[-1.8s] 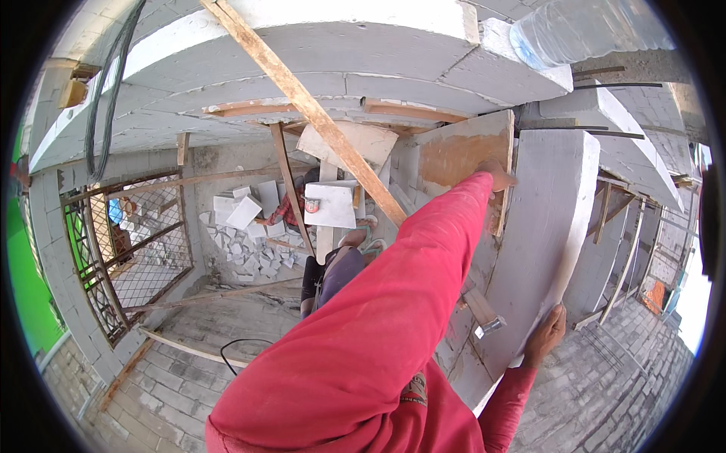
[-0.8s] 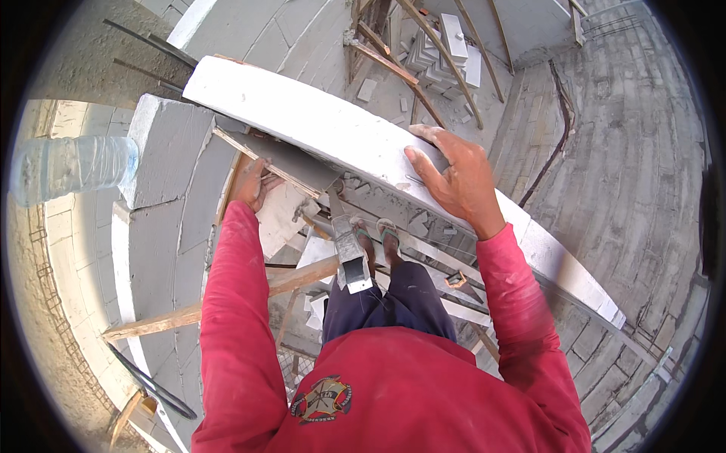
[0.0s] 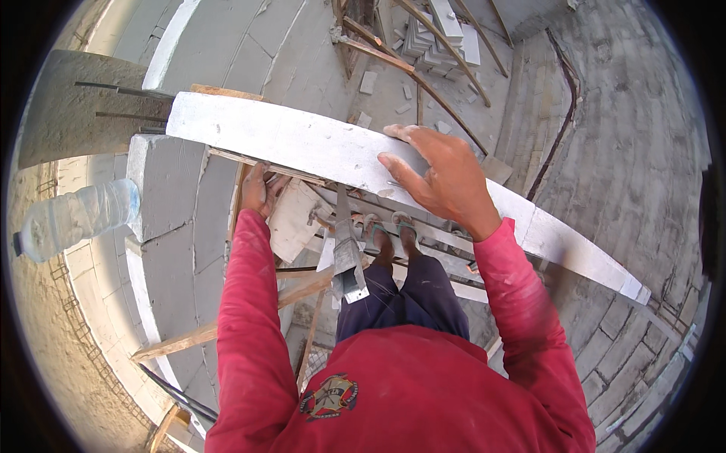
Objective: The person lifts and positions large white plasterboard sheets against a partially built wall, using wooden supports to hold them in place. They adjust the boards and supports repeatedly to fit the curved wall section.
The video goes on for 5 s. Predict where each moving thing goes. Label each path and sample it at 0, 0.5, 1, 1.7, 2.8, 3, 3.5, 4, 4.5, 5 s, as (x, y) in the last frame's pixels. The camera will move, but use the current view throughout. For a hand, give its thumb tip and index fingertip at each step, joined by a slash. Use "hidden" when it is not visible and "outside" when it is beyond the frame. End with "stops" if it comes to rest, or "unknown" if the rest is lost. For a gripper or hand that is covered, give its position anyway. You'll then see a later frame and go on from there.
stained brown plywood board: (263, 166) hidden hidden (277, 153) (302, 146) (288, 160) (286, 162) stops
left hand: (259, 159)/(266, 158) (258, 161)/(263, 155) (260, 159)/(264, 155) (280, 145)/(279, 150) (311, 110)/(304, 122) (293, 124)/(292, 133) (290, 127)/(290, 135) (288, 127)/(289, 135) (284, 129)/(289, 137) (294, 134)/(293, 145)
right hand: (388, 162)/(396, 134) (385, 166)/(393, 136) (385, 164)/(394, 134) (404, 148)/(405, 123) (399, 138)/(414, 105) (396, 140)/(413, 107) (397, 140)/(420, 108) (416, 120)/(429, 93) (418, 119)/(429, 93) (422, 137)/(424, 114)

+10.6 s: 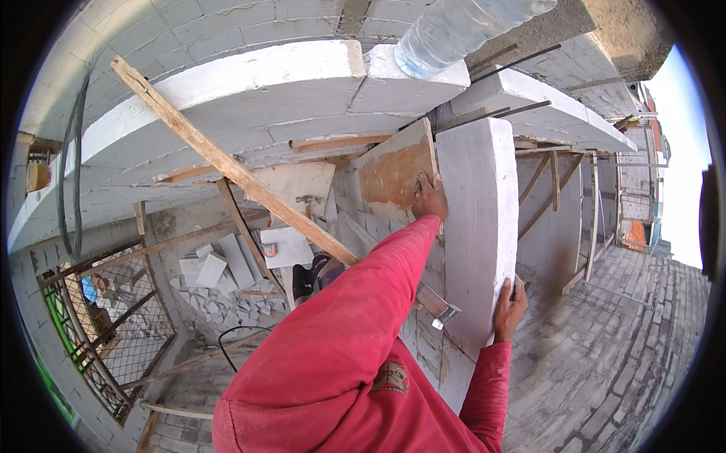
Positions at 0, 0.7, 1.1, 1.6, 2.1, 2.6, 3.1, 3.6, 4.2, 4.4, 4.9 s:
left hand: (436, 178)/(417, 172) (437, 178)/(418, 174) (438, 178)/(414, 170) (441, 177)/(423, 172) (440, 172)/(424, 169) (435, 169)/(417, 170) (437, 169)/(420, 167) (437, 165)/(424, 163) (262, 140)/(263, 116) (60, 170)/(54, 168) (48, 161)/(35, 193)
right hand: (509, 280)/(512, 273) (509, 281)/(511, 274) (510, 279)/(511, 273) (509, 279)/(518, 270) (505, 279)/(512, 272) (437, 233)/(441, 223) (428, 241)/(440, 220) (435, 221)/(434, 213) (437, 216)/(438, 212) (439, 217)/(441, 214) (442, 221)/(445, 220)

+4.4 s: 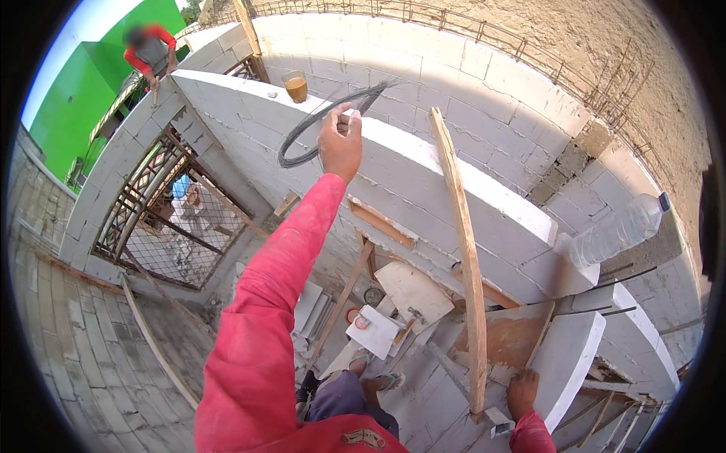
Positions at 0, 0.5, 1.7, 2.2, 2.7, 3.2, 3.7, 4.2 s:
glass of milky coffee: (296, 87) (296, 86) (284, 83) (248, 124) (235, 201) (233, 261) (231, 315) (195, 452)
stained brown plywood board: (510, 341) (514, 336) (509, 339) (512, 339) (513, 338) (511, 336) (511, 338) (530, 333)
left hand: (361, 116)/(351, 108) (308, 91)/(274, 90) (299, 87)/(277, 86) (265, 132)/(248, 121) (255, 219)/(234, 190) (258, 290)/(231, 238) (252, 357)/(226, 277) (208, 437)/(201, 388)

